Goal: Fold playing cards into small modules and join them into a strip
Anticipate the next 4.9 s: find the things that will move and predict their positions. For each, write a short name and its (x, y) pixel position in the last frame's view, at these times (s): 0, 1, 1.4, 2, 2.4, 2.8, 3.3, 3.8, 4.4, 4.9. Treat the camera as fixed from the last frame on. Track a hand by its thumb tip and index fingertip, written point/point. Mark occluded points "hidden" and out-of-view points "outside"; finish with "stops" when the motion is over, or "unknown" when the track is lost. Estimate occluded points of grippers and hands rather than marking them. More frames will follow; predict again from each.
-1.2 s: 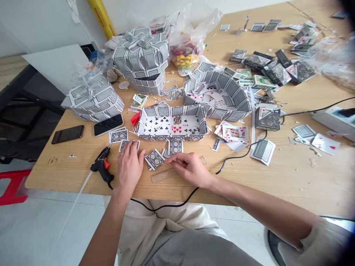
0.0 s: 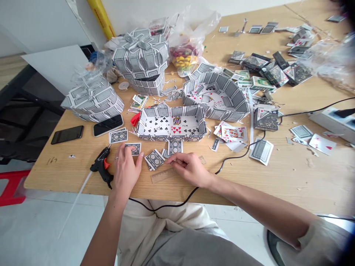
black patterned playing card: (131, 149) (132, 149) (133, 149) (133, 151) (133, 156) (152, 165) (163, 167) (163, 165) stops
left hand: (141, 153)/(136, 149) (141, 149)/(130, 144) (142, 149)/(131, 146) (142, 149)/(133, 149) (137, 147)/(132, 151) (145, 154)/(148, 161) (155, 163)/(156, 173) stops
right hand: (175, 165)/(166, 165) (174, 164)/(166, 165) (174, 164)/(166, 165) (174, 164)/(166, 165) (174, 164)/(166, 165) (165, 171)/(165, 170) (166, 169)/(177, 175) (166, 166)/(179, 173) (167, 164)/(180, 172) (167, 163)/(180, 173)

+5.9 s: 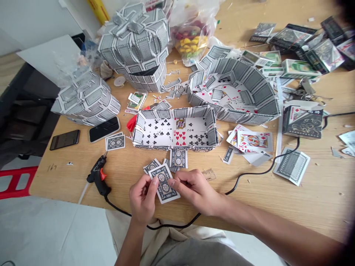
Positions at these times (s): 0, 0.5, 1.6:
right hand: (167, 181)/(186, 192) (167, 182)/(185, 192) (163, 188)/(182, 194)

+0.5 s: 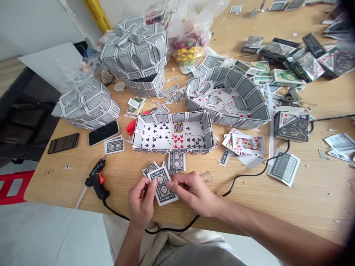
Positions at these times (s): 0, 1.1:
right hand: (165, 184)/(183, 194) (161, 190)/(180, 196)

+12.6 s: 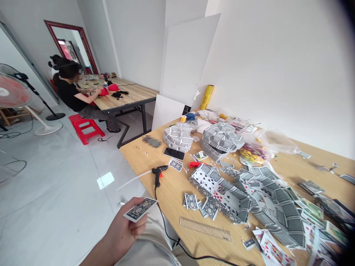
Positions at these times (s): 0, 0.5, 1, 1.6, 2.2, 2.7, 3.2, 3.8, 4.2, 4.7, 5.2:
black patterned playing card: (140, 209) (148, 208) (184, 195) (186, 199) (187, 202) (194, 208) (196, 214) stops
black patterned playing card: (176, 165) (176, 165) (176, 165) (176, 165) (176, 165) (176, 165) (176, 165) (176, 165) (177, 167) (176, 168) (180, 177)
left hand: (145, 200)/(135, 211) (153, 199)/(142, 208) (183, 189)/(175, 197) (185, 193)/(179, 201) (185, 195)/(178, 203) (187, 196)/(183, 204) (187, 186)/(185, 175) (186, 183)/(185, 172) (184, 187)/(184, 177) (185, 187)/(183, 175) (182, 192)/(186, 188)

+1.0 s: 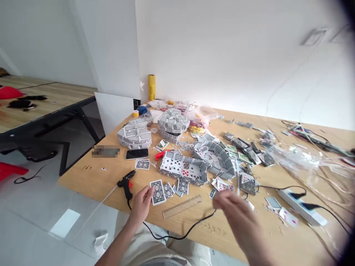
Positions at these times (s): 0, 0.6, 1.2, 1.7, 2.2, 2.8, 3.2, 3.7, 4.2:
black patterned playing card: (158, 192) (161, 195) (164, 195) (171, 197) (173, 201) stops
black patterned playing card: (143, 165) (143, 165) (143, 165) (143, 165) (143, 165) (143, 165) (144, 168) (144, 169) (150, 175)
left hand: (155, 188)/(151, 199) (158, 190)/(156, 199) (159, 191)/(156, 202) (162, 191)/(160, 200) (159, 180)/(155, 171) (158, 177)/(153, 168) (157, 183)/(154, 174) (158, 182)/(153, 171) (156, 189)/(158, 183)

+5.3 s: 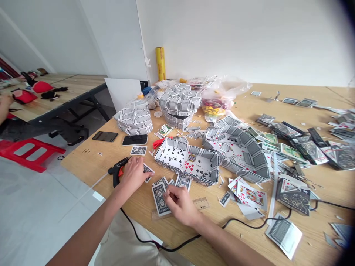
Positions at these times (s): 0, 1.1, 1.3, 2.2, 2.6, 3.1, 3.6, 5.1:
black patterned playing card: (161, 199) (158, 189) (159, 190) stops
black patterned playing card: (146, 172) (154, 190) (154, 192) (156, 192) stops
left hand: (150, 171)/(144, 161) (157, 184)/(151, 190) (156, 186)/(152, 190) (157, 190)/(150, 198) (157, 190)/(151, 198) (158, 190)/(152, 197) stops
right hand: (164, 195)/(171, 203) (164, 188)/(167, 201) (161, 190)/(168, 200) (161, 190)/(165, 190) stops

